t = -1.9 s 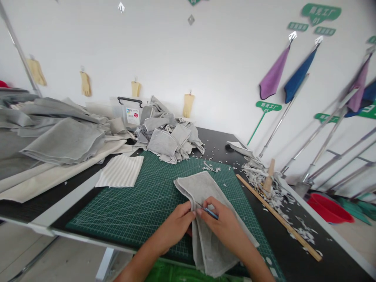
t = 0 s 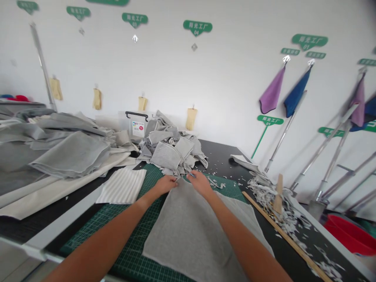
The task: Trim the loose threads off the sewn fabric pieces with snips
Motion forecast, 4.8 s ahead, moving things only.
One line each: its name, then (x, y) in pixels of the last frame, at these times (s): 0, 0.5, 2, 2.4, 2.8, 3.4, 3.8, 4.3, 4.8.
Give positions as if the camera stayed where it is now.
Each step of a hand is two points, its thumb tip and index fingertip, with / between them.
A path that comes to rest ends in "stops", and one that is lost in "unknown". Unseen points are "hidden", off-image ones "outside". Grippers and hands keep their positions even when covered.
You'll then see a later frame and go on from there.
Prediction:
grey sewn fabric piece: (200, 231) (200, 235) (201, 238) (201, 238) (201, 238) (201, 239) (201, 238) (200, 236) (199, 230)
blue-handled thread snips: (191, 174) (187, 180) (188, 179) (187, 179) (187, 181) (187, 180) (189, 179) stops
left hand: (178, 185)/(178, 186) (180, 179)/(180, 181) (180, 176)/(182, 179) (181, 177)/(182, 181) stops

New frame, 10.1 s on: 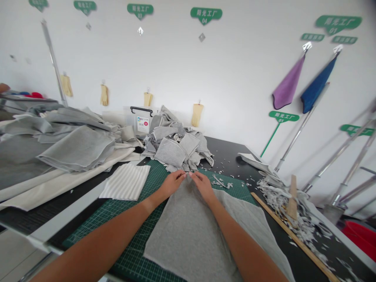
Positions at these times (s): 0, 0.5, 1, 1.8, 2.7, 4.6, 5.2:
grey sewn fabric piece: (203, 233) (203, 234) (203, 234) (204, 236) (204, 236) (195, 237) (195, 238)
blue-handled thread snips: (197, 176) (196, 177) (197, 177) (196, 178) (196, 176) (242, 198) (241, 196)
left hand: (186, 175)/(187, 178) (186, 175)/(186, 179) (185, 175)/(187, 178) (185, 176)/(186, 179) (187, 176)/(187, 180) (223, 194)/(222, 192) (228, 194)/(229, 195)
right hand: (192, 173)/(193, 181) (191, 174)/(194, 182) (191, 175)/(192, 181) (190, 176)/(191, 183) (194, 172)/(196, 183) (237, 197)/(236, 201) (236, 195)/(234, 197)

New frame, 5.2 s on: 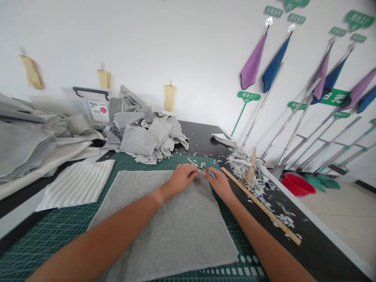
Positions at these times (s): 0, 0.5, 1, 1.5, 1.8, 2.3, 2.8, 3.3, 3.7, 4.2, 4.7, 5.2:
right hand: (205, 173)/(204, 175) (205, 173)/(205, 175) (206, 173)/(205, 180) (204, 173)/(206, 180) (204, 173)/(206, 180) (204, 174)/(206, 182) stops

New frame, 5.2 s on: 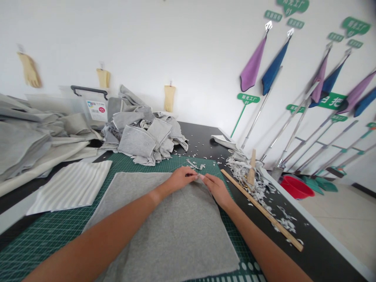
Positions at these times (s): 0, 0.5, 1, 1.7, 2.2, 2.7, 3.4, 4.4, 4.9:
grey sewn fabric piece: (166, 225) (166, 225) (166, 224) (165, 211) (158, 185) (170, 169) (238, 194) (138, 122) (178, 121)
blue-handled thread snips: (209, 179) (208, 179) (209, 176) (213, 181) (221, 178) (245, 148) (257, 119) hidden hidden
left hand: (198, 177)/(198, 179) (199, 177)/(199, 179) (198, 175)/(199, 177) (188, 152)/(190, 153) (171, 124)/(171, 124) (157, 103)/(159, 103) (239, 122)/(246, 110) unknown
right hand: (203, 176)/(208, 186) (204, 175)/(208, 186) (203, 176)/(202, 180) (205, 186)/(212, 191) (214, 182)/(220, 187) (236, 151)/(237, 157) (239, 115)/(230, 132) unknown

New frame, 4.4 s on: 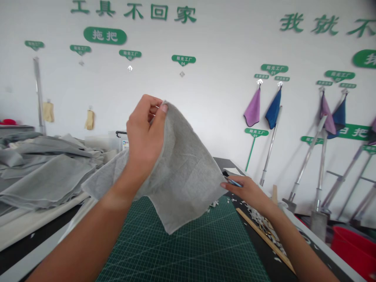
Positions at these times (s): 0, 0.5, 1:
grey sewn fabric piece: (173, 171) (193, 165) (206, 154)
left hand: (164, 105)/(167, 108) (156, 111)/(154, 113) (154, 116)/(154, 118)

